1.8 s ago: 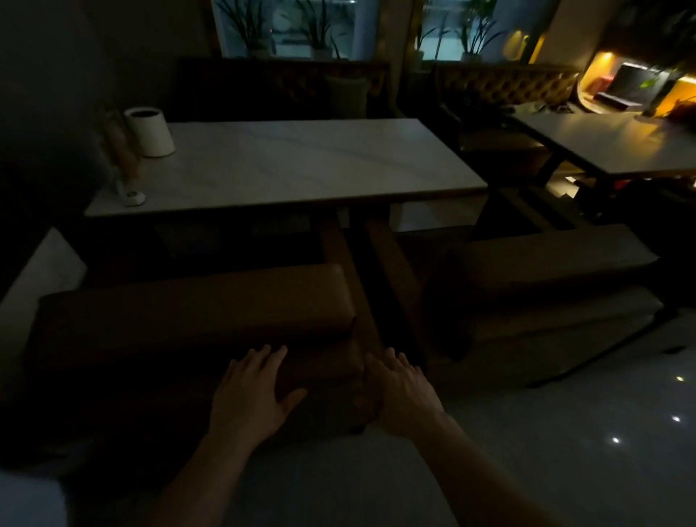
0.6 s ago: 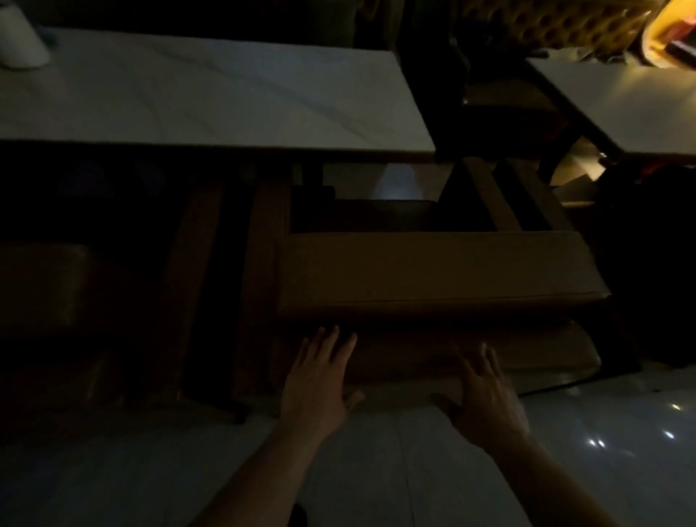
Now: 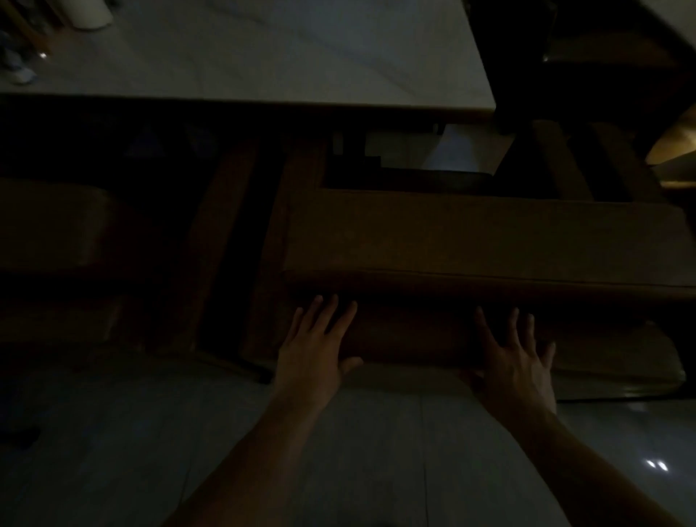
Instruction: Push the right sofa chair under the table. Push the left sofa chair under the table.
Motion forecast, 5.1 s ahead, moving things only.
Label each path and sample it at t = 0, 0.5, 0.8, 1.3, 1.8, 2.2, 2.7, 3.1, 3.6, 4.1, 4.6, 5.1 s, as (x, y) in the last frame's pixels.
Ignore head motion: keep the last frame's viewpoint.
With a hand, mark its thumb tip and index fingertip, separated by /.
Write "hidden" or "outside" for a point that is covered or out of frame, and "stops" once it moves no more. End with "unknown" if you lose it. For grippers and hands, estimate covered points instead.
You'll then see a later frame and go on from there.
brown leather sofa chair: (473, 255) (471, 256) (466, 256) (468, 261) (467, 256) (467, 257) outside stops
left hand: (363, 355)/(351, 299) (359, 350)/(346, 302) (355, 360)/(343, 314) (345, 362)/(336, 314) (343, 352)/(331, 306) (343, 352)/(331, 305) (356, 348)/(337, 296) (434, 397)/(403, 312) outside outside outside outside
right hand: (450, 363)/(484, 302) (450, 361)/(478, 305) (451, 370)/(477, 313) (441, 370)/(469, 314) (431, 362)/(462, 307) (435, 362)/(462, 308) (444, 371)/(460, 313) (498, 429)/(517, 344) outside outside outside outside

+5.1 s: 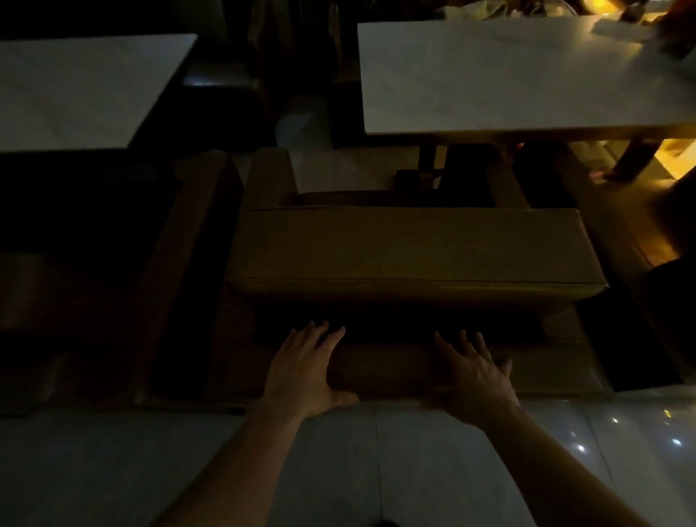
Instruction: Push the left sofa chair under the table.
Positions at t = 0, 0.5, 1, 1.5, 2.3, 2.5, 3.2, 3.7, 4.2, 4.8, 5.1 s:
brown leather sofa chair: (413, 272) (421, 267) (410, 269) (400, 278) (399, 260) (401, 261) (403, 269) stops
left hand: (362, 397)/(343, 321) (351, 386)/(340, 329) (329, 392)/(319, 335) (321, 414)/(308, 352) (307, 383)/(299, 327) (307, 387)/(299, 331) (304, 396)/(300, 340) (304, 397)/(299, 340) (305, 396)/(300, 339) (313, 402)/(305, 343) (311, 400)/(306, 343)
right hand: (421, 394)/(439, 324) (415, 391)/(436, 327) (392, 396)/(416, 335) (385, 414)/(410, 350) (367, 387)/(392, 330) (369, 392)/(394, 335) (364, 400)/(393, 343) (364, 400)/(392, 343) (371, 400)/(406, 331) (381, 403)/(414, 341) (377, 404)/(411, 341)

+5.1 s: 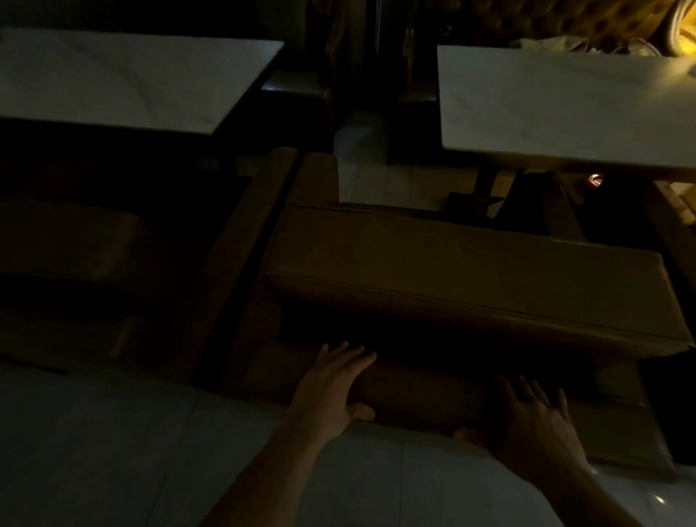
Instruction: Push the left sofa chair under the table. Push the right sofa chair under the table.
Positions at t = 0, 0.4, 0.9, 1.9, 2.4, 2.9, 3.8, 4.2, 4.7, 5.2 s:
brown leather sofa chair: (468, 291) (464, 287) (575, 317) stops
brown leather sofa chair: (676, 244) (676, 244) (676, 244) (676, 244) (676, 244) (676, 244) outside outside outside outside
left hand: (377, 408)/(377, 345) (377, 411)/(372, 344) (347, 452)/(330, 362) outside outside outside outside outside outside outside
right hand: (455, 424)/(489, 363) (450, 427)/(493, 362) (432, 458)/(486, 380) outside outside outside outside outside outside outside

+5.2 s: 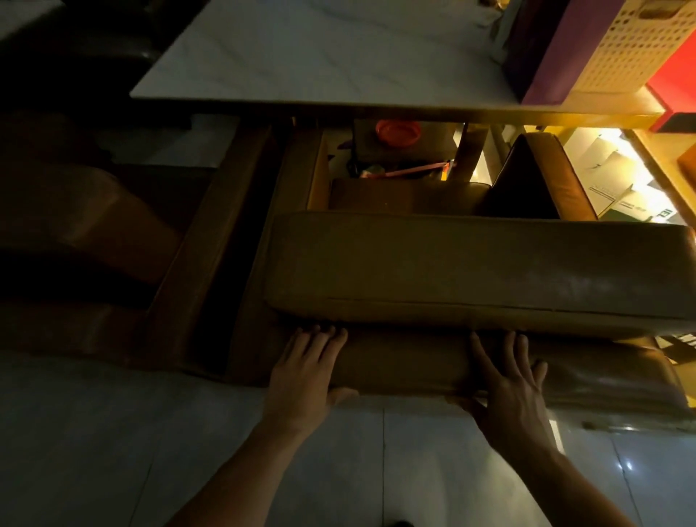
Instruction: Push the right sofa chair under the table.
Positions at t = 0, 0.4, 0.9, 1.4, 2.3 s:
brown leather sofa chair: (473, 277) (468, 262) (458, 267) (457, 270) (452, 275)
left hand: (359, 392)/(341, 332) (357, 367)/(340, 313) (346, 375)/(330, 319) (345, 374)/(331, 316) (331, 382)/(318, 322)
right hand: (450, 393)/(478, 331) (443, 367)/(470, 311) (434, 380)/(463, 321) (433, 379)/(463, 319) (424, 394)/(452, 338)

